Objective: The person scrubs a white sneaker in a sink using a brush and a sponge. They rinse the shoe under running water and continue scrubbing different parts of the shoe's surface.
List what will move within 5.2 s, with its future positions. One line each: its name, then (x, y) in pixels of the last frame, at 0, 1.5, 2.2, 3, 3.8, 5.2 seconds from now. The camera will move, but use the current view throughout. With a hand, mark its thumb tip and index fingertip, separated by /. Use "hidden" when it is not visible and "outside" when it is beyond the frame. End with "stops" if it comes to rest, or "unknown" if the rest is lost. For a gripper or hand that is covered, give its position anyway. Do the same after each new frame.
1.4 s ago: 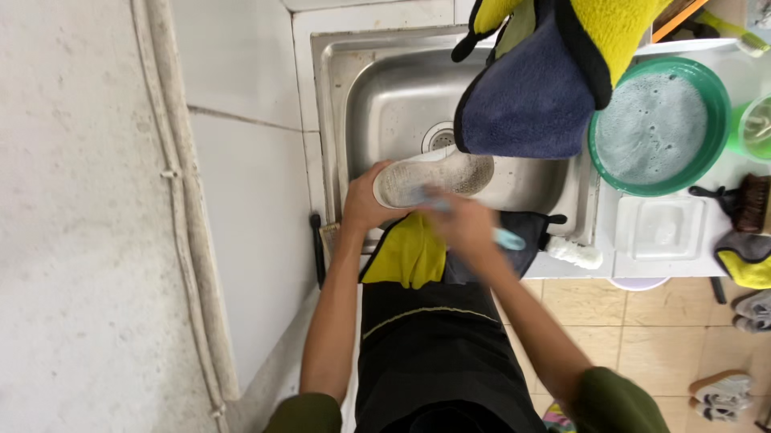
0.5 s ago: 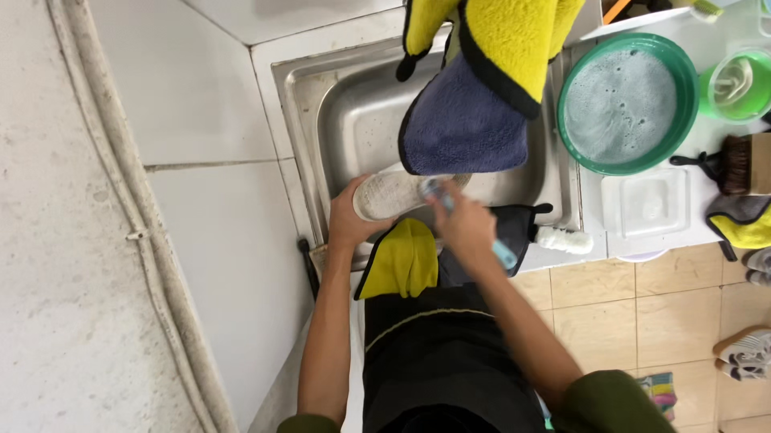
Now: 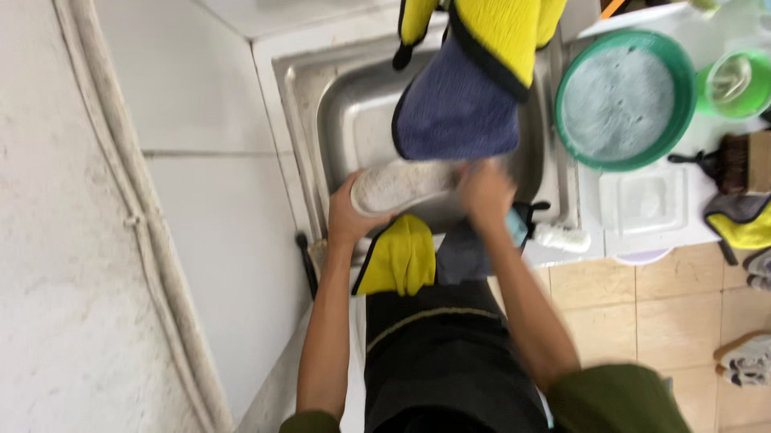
white sneaker: (407, 184) (385, 200) (373, 204) (379, 211) (395, 212) (398, 223)
light blue scrub brush: (494, 202) (449, 190) (426, 203) (433, 214) (448, 186) (441, 200)
left hand: (397, 212)/(368, 168) (399, 232)/(362, 160) (394, 240)/(360, 169) (400, 246)/(367, 176) (416, 242)/(385, 172) (422, 248)/(391, 182)
right hand: (466, 169)/(472, 175) (410, 174)/(415, 170) (388, 212)/(393, 190) (391, 211)/(402, 192) (399, 195)/(396, 169) (389, 208)/(386, 184)

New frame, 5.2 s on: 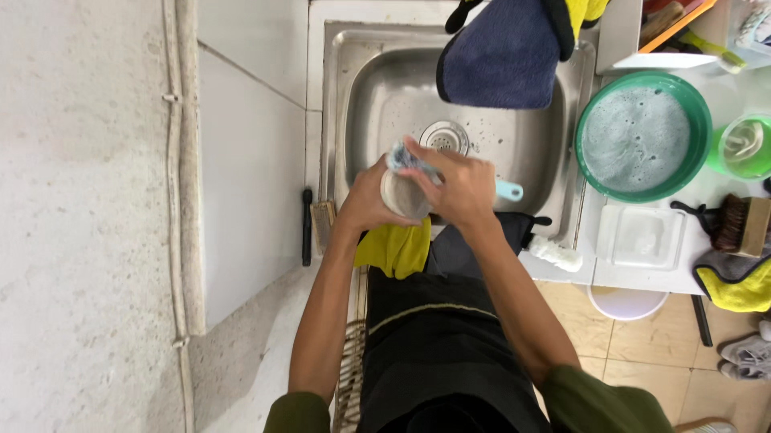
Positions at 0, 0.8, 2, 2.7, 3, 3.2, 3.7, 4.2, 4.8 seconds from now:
white sneaker: (407, 194) (401, 189) (396, 192) (392, 190) (388, 181) (386, 179) (396, 175) (387, 185) (397, 196)
light blue scrub brush: (454, 177) (452, 181) (447, 188) (440, 193) (432, 195) (430, 190) (425, 211) (453, 207) (464, 194)
left hand: (423, 223)/(410, 154) (416, 225)/(401, 160) (414, 229)/(395, 156) (406, 224)/(388, 158) (402, 215)/(379, 153) (403, 217)/(378, 152) (398, 208)/(366, 145) (403, 221)/(371, 154) (410, 235)/(386, 166)
right hand: (404, 173)/(406, 150) (401, 183)/(409, 169) (394, 204)/(403, 188) (384, 205)/(383, 187) (381, 205)/(384, 189) (378, 195)/(373, 175) (383, 208)/(387, 189) (409, 186)/(424, 172) (419, 172)/(431, 160)

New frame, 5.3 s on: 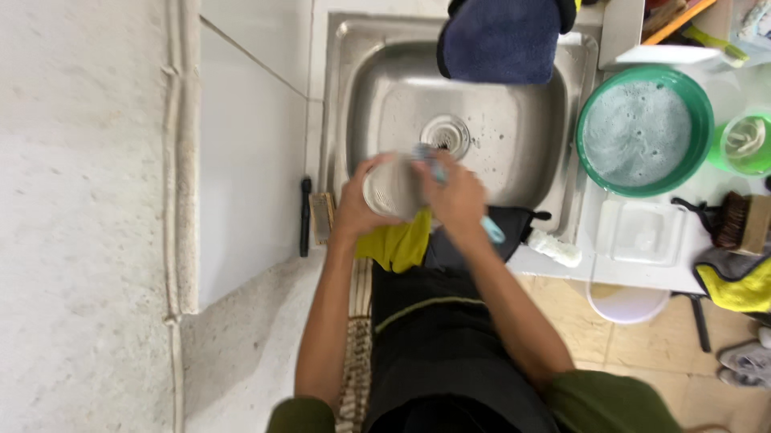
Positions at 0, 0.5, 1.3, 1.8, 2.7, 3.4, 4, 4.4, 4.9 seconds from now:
white sneaker: (395, 186) (400, 175) (390, 186) (386, 189) (393, 182) (401, 188) (406, 180) (408, 180) (421, 187)
light blue scrub brush: (459, 194) (414, 212) (443, 187) (440, 183) (466, 215) (475, 194) (478, 194) (484, 188) (467, 189)
left hand: (405, 220)/(382, 158) (403, 208)/(366, 152) (408, 218)/(375, 154) (400, 219)/(371, 157) (399, 220)/(356, 160) (413, 224)/(378, 161) (412, 216)/(375, 155) (415, 215)/(373, 157) (441, 224)/(399, 165)
right hand: (416, 168)/(428, 158) (370, 202)/(377, 179) (399, 154)/(416, 148) (395, 157)/(410, 143) (425, 188)/(441, 182) (431, 163)/(447, 156) (451, 161)/(463, 159) (444, 154)/(454, 155) (436, 144)/(456, 166)

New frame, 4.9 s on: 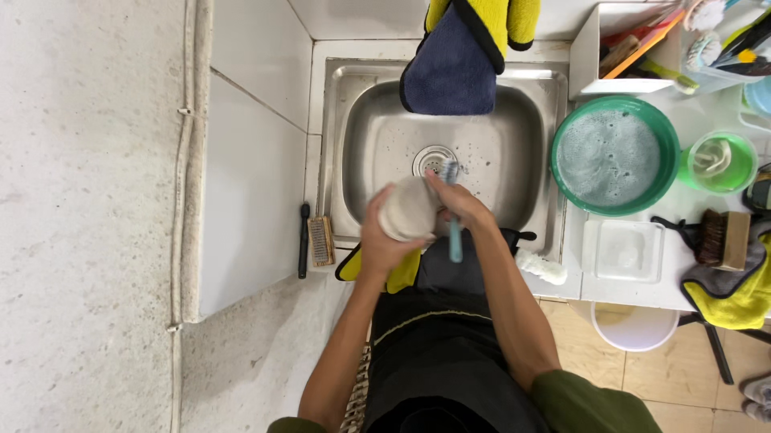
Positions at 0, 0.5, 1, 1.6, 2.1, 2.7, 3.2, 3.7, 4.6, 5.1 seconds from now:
white sneaker: (411, 209) (403, 194) (373, 182) (378, 205) (390, 218) (391, 214) (398, 208) (378, 189) (415, 195) (403, 197)
light blue scrub brush: (453, 210) (431, 169) (452, 203) (460, 200) (466, 201) (474, 203) stops
black narrow brush: (304, 239) (304, 239) (304, 239) (304, 239) (304, 239) (305, 232) (270, 201) (550, 148) (472, 158) (448, 174)
left hand: (428, 242)/(388, 188) (361, 164)/(359, 175) (360, 172)/(351, 168) (370, 200)/(348, 202) (397, 232)/(384, 225) (339, 223)/(320, 217) (343, 201)/(316, 201) (373, 172)/(359, 173) (409, 217)/(422, 164) (406, 215)/(407, 169)
right hand: (424, 170)/(446, 190) (388, 194)/(431, 156) (421, 187)/(435, 181) (447, 182)/(454, 175) (389, 158)/(387, 153) (314, 206)/(318, 217) (273, 184)/(298, 169) (545, 146)/(549, 139) (452, 150)/(454, 173) (424, 172)/(431, 183)

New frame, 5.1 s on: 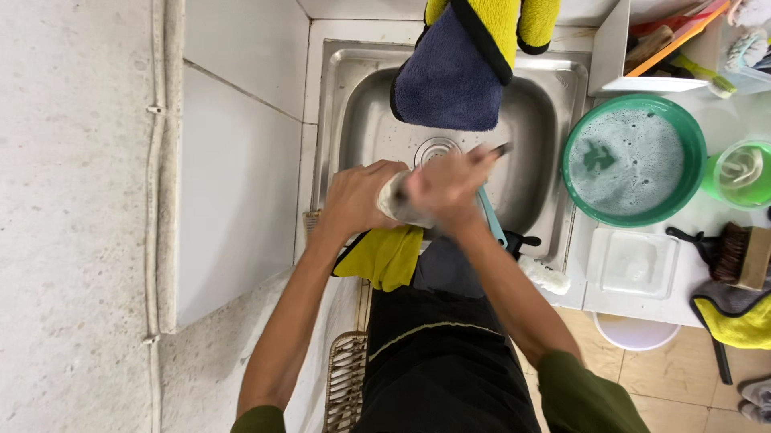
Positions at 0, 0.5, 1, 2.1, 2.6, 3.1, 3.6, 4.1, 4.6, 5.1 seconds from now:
white sneaker: (402, 198) (392, 196) (382, 191) (391, 197) (390, 201) (376, 200) (389, 200) (390, 198) (393, 198) (395, 202)
black narrow brush: (452, 176) (429, 189) (423, 184) (419, 159) (433, 160) (413, 191) (425, 205) (421, 215) (430, 243) (433, 222)
left hand: (405, 218)/(408, 169) (395, 210)/(396, 168) (388, 214)/(380, 165) (383, 219)/(375, 168) (384, 224)/(373, 171) (374, 226)/(368, 173) (386, 223)/(369, 172) (388, 225)/(365, 174) (387, 226)/(365, 175) (384, 229)/(367, 180)
right hand: (426, 171)/(433, 182) (396, 188)/(404, 206) (394, 181)/(407, 204) (405, 148)/(411, 169) (421, 150)/(427, 169) (388, 195)/(401, 211) (409, 193)/(402, 167) (407, 199)/(392, 185) (412, 233)/(408, 225) (415, 207)/(419, 223)

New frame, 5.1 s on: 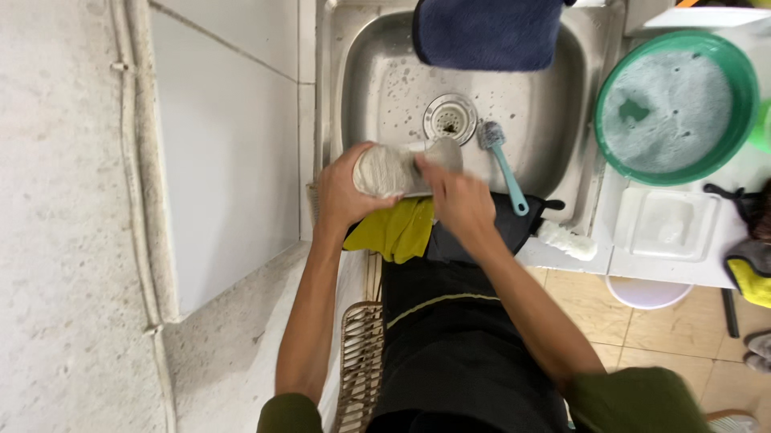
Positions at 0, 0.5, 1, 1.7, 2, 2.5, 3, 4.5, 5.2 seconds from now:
white sneaker: (406, 168) (408, 167) (405, 171) (404, 166) (403, 171) (405, 172) (406, 176) (399, 211) (411, 175)
black narrow brush: (451, 189) (457, 210) (454, 186) (456, 208) (462, 174) (472, 213) (490, 202) (470, 218) (548, 180)
left hand: (396, 197)/(375, 145) (397, 200)/(372, 146) (396, 204)/(373, 151) (394, 199)/(367, 149) (392, 199)/(366, 152) (395, 202)/(366, 157) (395, 210)/(365, 165) (379, 235)/(360, 186) (400, 198)/(377, 145)
right hand: (429, 172)/(433, 190) (438, 198)/(430, 187) (433, 174)/(428, 170) (437, 198)/(433, 193) (443, 157)/(436, 146) (451, 201)/(448, 191) (468, 193)/(467, 189) (449, 208)/(444, 198) (534, 165)/(523, 141)

